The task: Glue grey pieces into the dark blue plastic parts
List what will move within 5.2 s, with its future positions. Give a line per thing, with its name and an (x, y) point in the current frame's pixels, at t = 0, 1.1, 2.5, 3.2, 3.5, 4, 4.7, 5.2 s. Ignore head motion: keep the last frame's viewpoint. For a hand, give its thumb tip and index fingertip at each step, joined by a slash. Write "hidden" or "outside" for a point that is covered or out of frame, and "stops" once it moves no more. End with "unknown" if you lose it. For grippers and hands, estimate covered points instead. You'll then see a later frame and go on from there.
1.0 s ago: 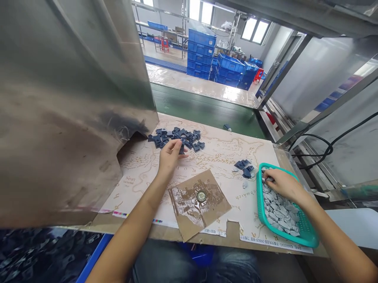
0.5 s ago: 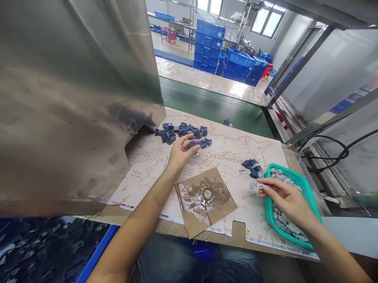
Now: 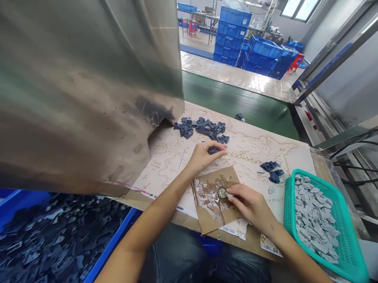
dark blue plastic part: (213, 149) (231, 156) (261, 170) (263, 172) (261, 174) (273, 150) (267, 119) (267, 119)
small grey plastic piece: (229, 194) (269, 168) (273, 173) (269, 171) (269, 174) (282, 155) (268, 123) (268, 123)
dark blue plastic part: hidden (207, 145) (207, 145) (207, 145) (207, 145) (208, 144) (212, 142) (215, 149)
left hand: (227, 152)/(224, 150) (231, 159)/(234, 155) (248, 179)/(251, 176) (247, 183)/(254, 181) (248, 183)/(253, 180) (213, 149)/(215, 139) (211, 146)/(216, 134) (218, 150)/(223, 144)
right hand: (231, 195)/(225, 193) (265, 171)/(260, 168) (258, 182)/(261, 178) (254, 182)/(257, 181) (253, 180)/(254, 181) (274, 160)/(274, 161) (305, 152)/(305, 155) (306, 189)/(306, 190)

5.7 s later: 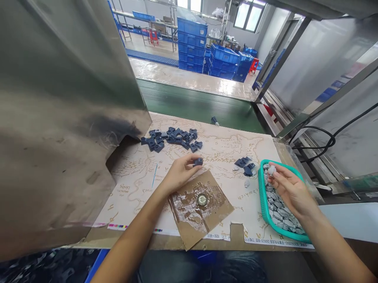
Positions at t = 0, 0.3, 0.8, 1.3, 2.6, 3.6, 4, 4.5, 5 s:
dark blue plastic part: (198, 162) (200, 166) (199, 166) (199, 165) (210, 174) (221, 142) (223, 117) (172, 111) (172, 111)
small grey plastic piece: (271, 170) (216, 191) (201, 195) (214, 181) (223, 178) (225, 139) (226, 119) (176, 113) (176, 113)
dark blue plastic part: hidden hidden hidden hidden hidden hidden (166, 144) (188, 151) (187, 150)
left hand: (202, 166)/(203, 159) (205, 171)/(209, 166) (206, 172)/(210, 168) (206, 170)/(209, 166) (217, 180)/(216, 172) (165, 146)/(167, 138) (164, 148)/(170, 139) (192, 153)/(192, 148) (189, 150)/(193, 145)
right hand: (272, 173)/(268, 169) (217, 194)/(218, 192) (204, 197)/(202, 195) (213, 184)/(213, 175) (221, 178)/(221, 172) (231, 146)/(229, 147) (233, 122)/(232, 122) (271, 175)/(268, 174) (272, 178)/(270, 178)

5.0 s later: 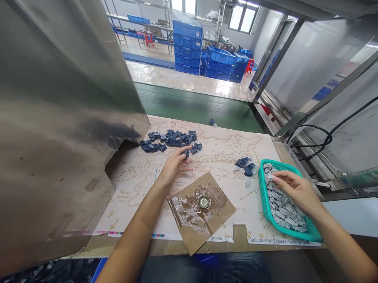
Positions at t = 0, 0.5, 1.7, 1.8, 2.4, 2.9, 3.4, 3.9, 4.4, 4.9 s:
dark blue plastic part: (187, 153) (191, 155) (194, 160) (194, 159) (197, 165) (204, 170) (194, 164) (193, 164) (193, 164) (199, 163)
small grey plastic piece: (271, 176) (220, 200) (205, 198) (205, 198) (222, 176) (228, 173) (224, 172) (220, 180) (208, 186) (202, 194)
left hand: (189, 153)/(192, 148) (196, 158)/(194, 152) (197, 164)/(198, 156) (197, 164)/(197, 157) (202, 170)/(199, 163) (213, 171)/(211, 170) (200, 165)/(199, 164) (198, 164)/(198, 163) (198, 164)/(198, 163) (203, 166)/(202, 160)
right hand: (272, 177)/(269, 178) (219, 200)/(216, 199) (206, 200)/(206, 201) (205, 201)/(205, 201) (219, 177)/(218, 171) (227, 174)/(226, 172) (225, 173)/(223, 174) (220, 180)/(216, 178) (210, 188)/(206, 184) (210, 193)/(202, 196)

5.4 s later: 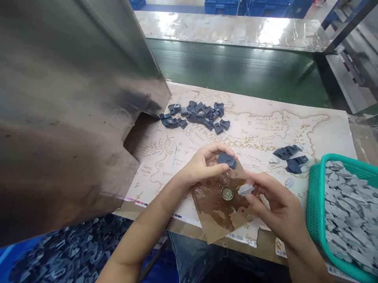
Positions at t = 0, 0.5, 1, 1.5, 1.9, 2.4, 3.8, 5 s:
dark blue plastic part: (227, 160) (248, 179) (248, 180) (249, 183) (251, 169) (260, 182) (242, 198) (189, 135)
small grey plastic piece: (245, 189) (267, 181) (265, 182) (260, 179) (258, 168) (269, 180) (259, 199) (190, 121)
left hand: (235, 167)/(231, 158) (244, 185)/(247, 180) (246, 183)/(247, 182) (248, 187)/(249, 185) (248, 171)/(241, 167) (253, 182)/(248, 179) (246, 195)/(257, 183) (195, 122)/(198, 126)
right hand: (245, 192)/(241, 172) (265, 181)/(259, 179) (265, 182)/(263, 185) (260, 179)/(258, 186) (287, 176)/(272, 169) (249, 181)/(250, 179) (246, 200)/(244, 163) (240, 155)/(324, 189)

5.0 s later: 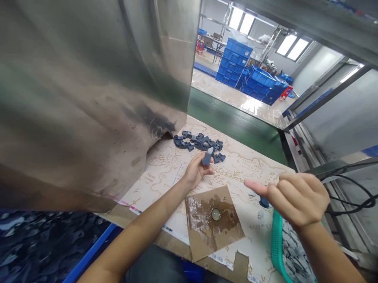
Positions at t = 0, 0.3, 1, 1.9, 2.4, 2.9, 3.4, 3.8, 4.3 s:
dark blue plastic part: (207, 159) (206, 157) (211, 167) (258, 147) stops
small grey plastic piece: (210, 151) (209, 148) (221, 166) (262, 150) stops
dark blue plastic part: hidden hidden hidden hidden (203, 159) (210, 167) (205, 168) (210, 170) (183, 220)
small grey plastic piece: hidden hidden hidden hidden hidden (305, 235) (246, 267) (229, 220) (248, 234)
left hand: (209, 151)/(209, 154) (208, 149)/(207, 152) (215, 151)/(220, 158) (192, 154)/(197, 148) (210, 162)/(206, 156) (213, 162)/(208, 170) (210, 165)/(205, 167) (214, 172)/(216, 166) (191, 224)/(188, 211)
right hand: (245, 177)/(276, 197) (244, 190)/(266, 208) (219, 172)/(219, 168) (273, 152)/(273, 152) (287, 235)/(279, 228) (302, 234)/(303, 241) outside/(239, 247) (226, 224)/(223, 216) (254, 234)/(238, 227)

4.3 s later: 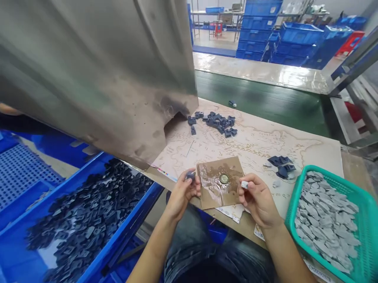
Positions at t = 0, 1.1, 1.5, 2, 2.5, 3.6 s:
dark blue plastic part: (191, 175) (208, 191) (215, 192) (218, 196) (215, 196) (220, 210)
small grey plastic piece: (245, 185) (234, 186) (238, 188) (235, 190) (231, 195) (233, 201)
left hand: (196, 177)/(197, 171) (215, 193)/(209, 186) (223, 196)/(213, 187) (225, 202)/(214, 191) (224, 202)/(212, 191) (224, 210)/(219, 211)
right hand: (247, 181)/(239, 182) (232, 185)/(230, 184) (240, 182)/(237, 193) (234, 189)/(232, 188) (228, 199)/(228, 192) (228, 199)/(228, 207)

